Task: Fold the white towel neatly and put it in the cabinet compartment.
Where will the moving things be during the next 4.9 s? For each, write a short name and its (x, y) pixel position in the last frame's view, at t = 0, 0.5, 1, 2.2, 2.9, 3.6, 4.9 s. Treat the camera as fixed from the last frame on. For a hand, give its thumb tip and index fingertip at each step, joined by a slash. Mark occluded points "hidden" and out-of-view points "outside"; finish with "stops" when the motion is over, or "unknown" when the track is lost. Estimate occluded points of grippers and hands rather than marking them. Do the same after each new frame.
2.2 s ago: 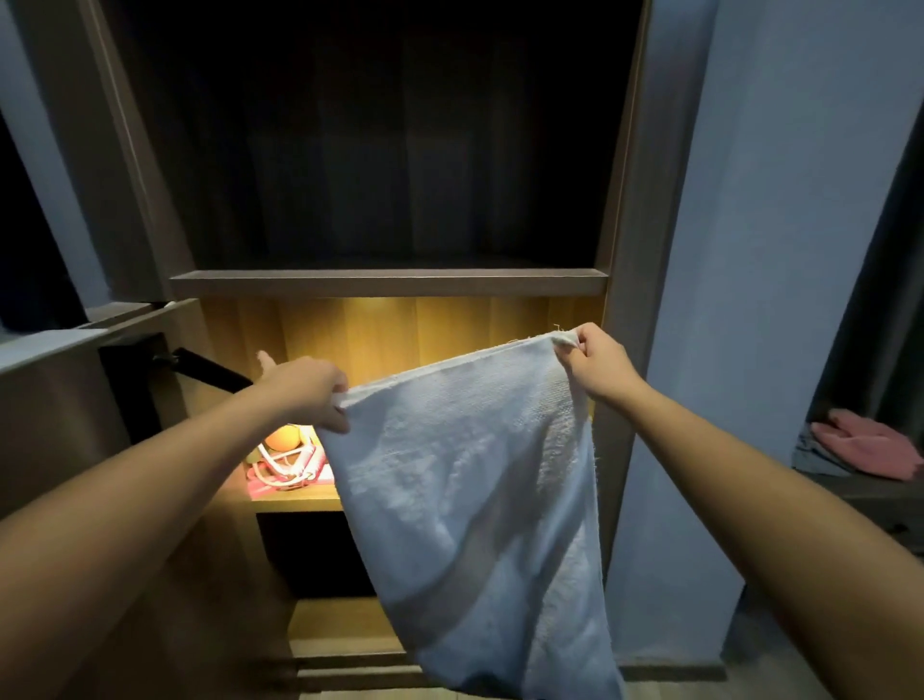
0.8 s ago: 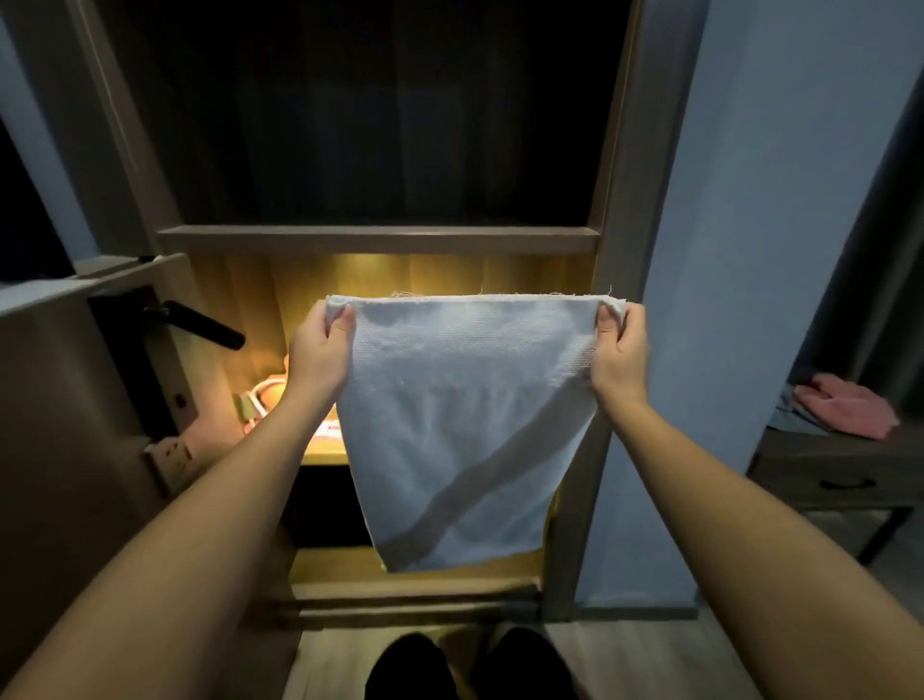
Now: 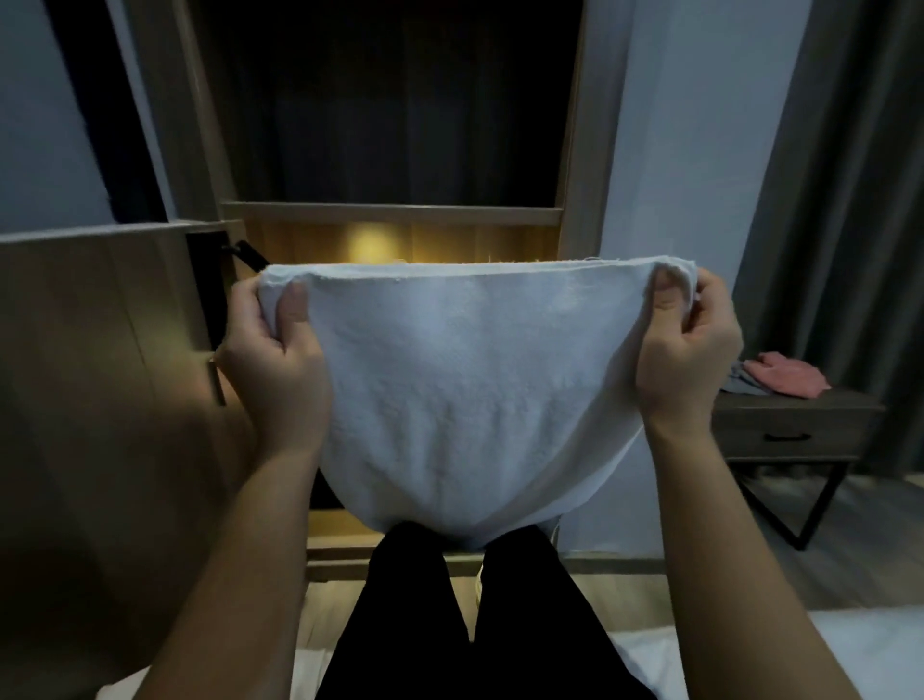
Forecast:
white towel: (474, 397) (478, 442) (475, 520) (463, 596) (466, 577) stops
left hand: (290, 278)/(290, 279) (296, 286)/(304, 302) (381, 381)/(379, 398) (399, 496)/(386, 510) (403, 492)/(397, 505) (387, 484)/(379, 501) (468, 513)/(456, 529)
right hand: (672, 274)/(657, 281) (657, 276)/(646, 296) (561, 388)/(563, 408) (535, 503)/(544, 520) (532, 504)/(536, 513) (538, 482)/(537, 499) (475, 517)/(480, 527)

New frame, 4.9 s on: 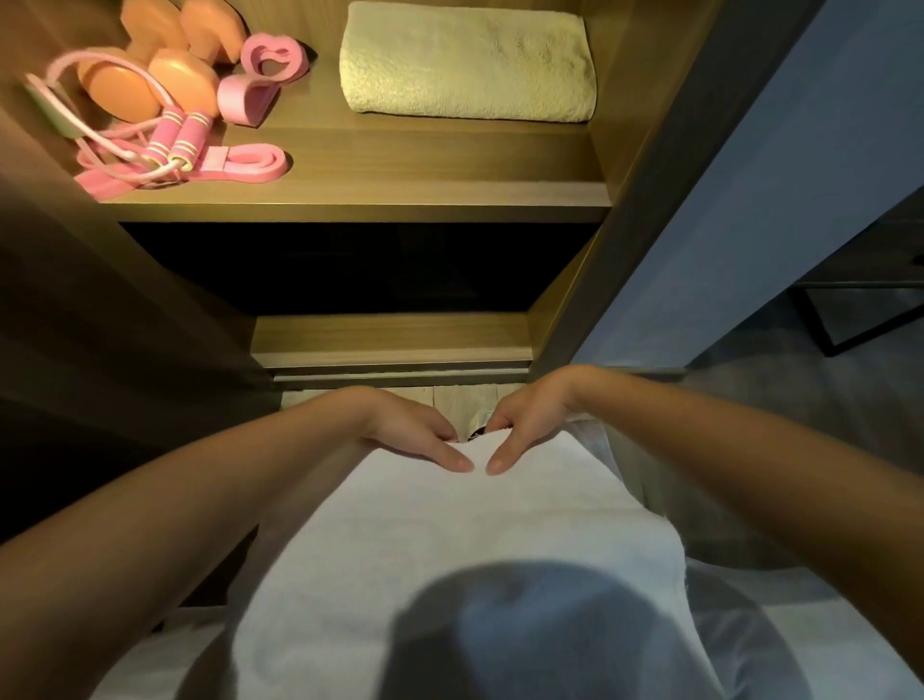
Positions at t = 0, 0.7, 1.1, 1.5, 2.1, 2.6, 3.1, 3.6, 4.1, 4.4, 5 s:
white towel: (465, 570) (470, 577) (523, 218) (484, 173) (433, 354) (476, 489) (465, 635) (468, 562) (462, 536) (468, 550) (463, 543)
left hand: (473, 465)/(453, 468) (368, 499)/(385, 464) (324, 314)/(299, 219) outside (20, 70)/outside unknown
right hand: (485, 472)/(491, 471) (585, 482)/(559, 483) (708, 271)/(731, 244) outside (833, 123)/(834, 113) outside (703, 435)/(688, 419) (596, 424)/(613, 435) (597, 440)/(608, 450) (618, 486)/(615, 506) (623, 520)/(622, 535)

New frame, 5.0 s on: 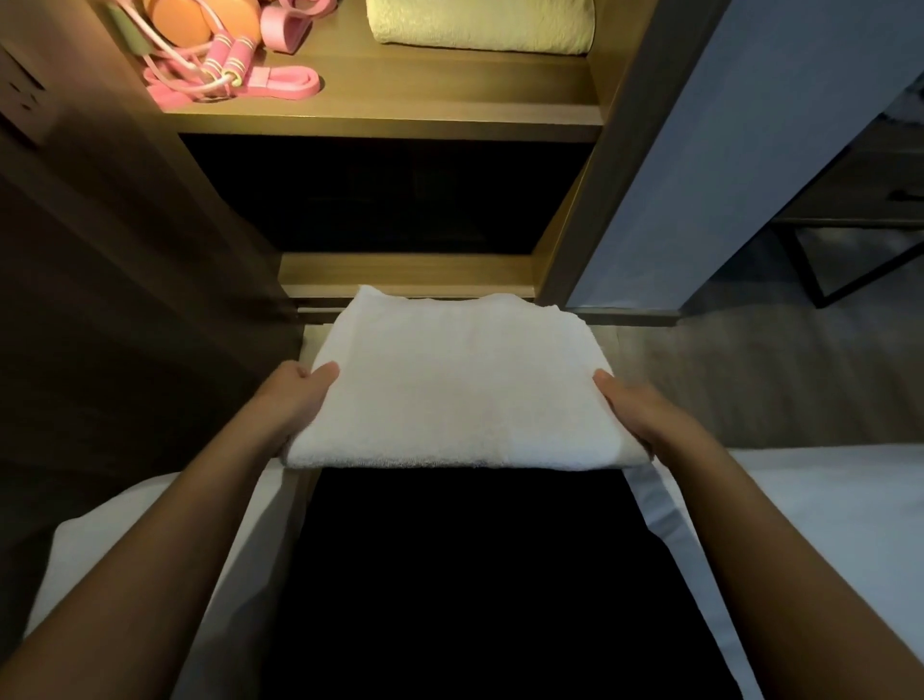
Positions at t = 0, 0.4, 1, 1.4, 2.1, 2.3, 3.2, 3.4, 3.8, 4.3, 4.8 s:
white towel: (465, 384) (466, 385) (470, 381) (467, 383) (466, 396) (464, 394) (464, 406) (464, 414) (463, 420) (468, 435) (471, 453)
left hand: (333, 358)/(322, 384) (329, 415)/(334, 417) (327, 413)/(327, 399) (323, 412)/(327, 427) (335, 445)/(336, 456) (324, 421)/(327, 437) (332, 403)/(317, 425) (328, 401)/(314, 440) (328, 370)/(315, 396) (343, 335)/(340, 362) (348, 336)/(344, 372)
right hand: (595, 365)/(597, 391) (612, 403)/(606, 419) (612, 416)/(617, 419) (616, 414)/(606, 429) (614, 431)/(607, 445) (607, 418)/(606, 434) (597, 396)/(608, 418) (600, 382)/(607, 412) (591, 366)/(593, 392) (581, 325)/(581, 354) (579, 327)/(579, 364)

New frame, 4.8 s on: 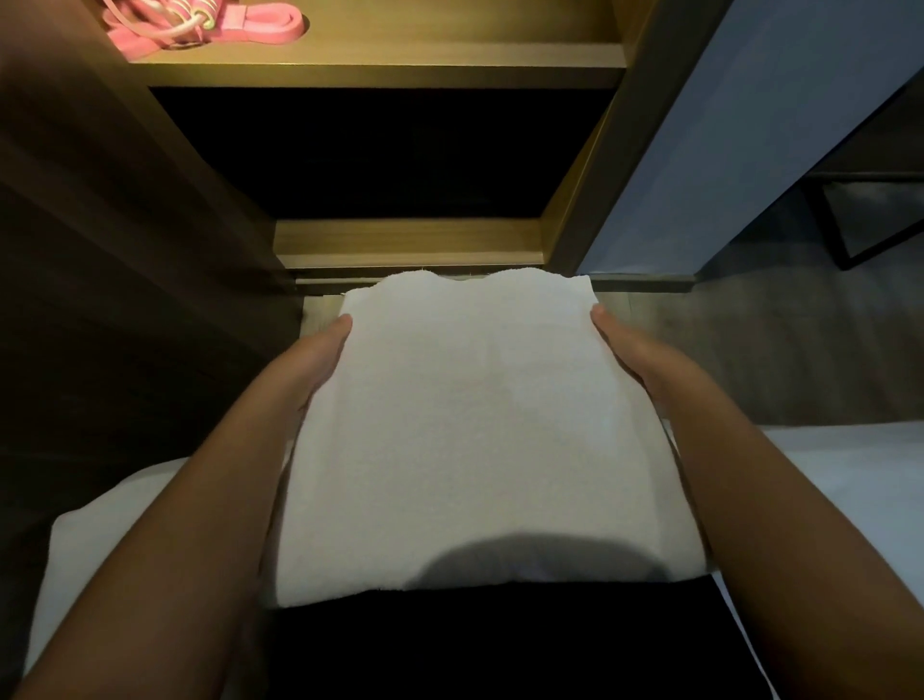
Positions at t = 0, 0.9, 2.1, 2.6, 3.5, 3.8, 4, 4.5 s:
white towel: (481, 436) (474, 436) (484, 450) (477, 414) (482, 427) (475, 426) (477, 425) (479, 442)
left hand: (347, 314)/(345, 352) (453, 320)/(441, 286) (443, 270)/(430, 295) (453, 254)/(423, 288) (403, 324)/(384, 294) (447, 399)/(433, 341) (401, 414)/(378, 355) (443, 481)/(438, 400)
right hand: (597, 301)/(596, 339) (489, 325)/(498, 289) (497, 268)/(506, 287) (481, 255)/(498, 284) (538, 323)/(551, 293) (518, 399)/(526, 338) (562, 408)/(579, 351) (547, 505)/(541, 412)

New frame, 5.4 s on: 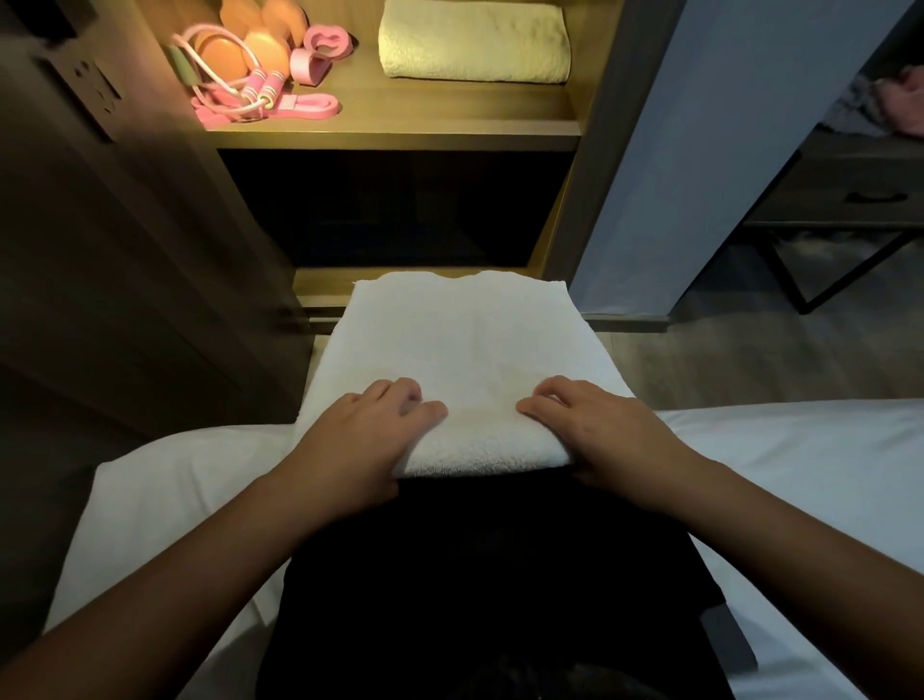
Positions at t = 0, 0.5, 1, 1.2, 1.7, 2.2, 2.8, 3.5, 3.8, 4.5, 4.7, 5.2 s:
white towel: (465, 375) (471, 387) (465, 357) (470, 357) (461, 310) (462, 326) (464, 346) (458, 340) (458, 347) (462, 338) (461, 326) (462, 321)
left hand: (432, 479)/(450, 406) (366, 409)/(388, 403) (336, 311)/(310, 321) (330, 320)/(317, 327) (322, 332)/(313, 318) (323, 282)/(328, 297) (339, 313)/(318, 340) (427, 312)/(422, 292) (450, 283)/(436, 302) (452, 258)/(446, 275) (446, 296)/(448, 282) (437, 369)/(436, 308)
right hand: (550, 454)/(513, 396) (578, 397)/(557, 395) (601, 293)/(596, 302) (601, 366)/(602, 333) (598, 325)/(600, 309) (590, 284)/(579, 309) (574, 312)/(584, 324) (479, 313)/(479, 297) (477, 276)/(494, 292) (483, 262)/(491, 279) (473, 296)/(472, 282) (483, 380)/(477, 299)

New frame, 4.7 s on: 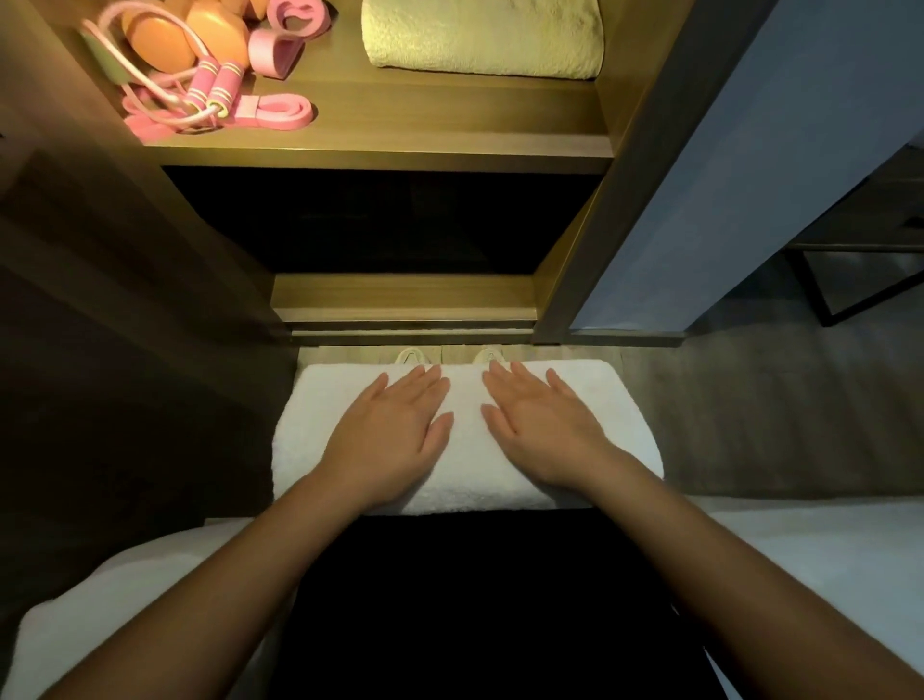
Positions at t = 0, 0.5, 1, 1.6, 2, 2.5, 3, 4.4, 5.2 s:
white towel: (466, 436) (468, 435) (468, 424) (465, 424) (469, 422) (469, 420) (465, 421) (467, 430) (471, 411)
left hand: (449, 407)/(451, 372) (437, 497)/(437, 415) (397, 467)/(379, 400) (459, 487)/(464, 383) (460, 470)/(461, 396) (463, 466)/(461, 393) (454, 479)/(447, 406) (345, 402)/(315, 385) (327, 422)/(314, 386)
right hand: (482, 401)/(480, 367) (493, 510)/(487, 409) (510, 466)/(497, 403) (505, 464)/(491, 396) (533, 470)/(525, 401) (575, 455)/(569, 400) (617, 468)/(618, 409) (592, 418)/(584, 423) (626, 427)/(613, 378)

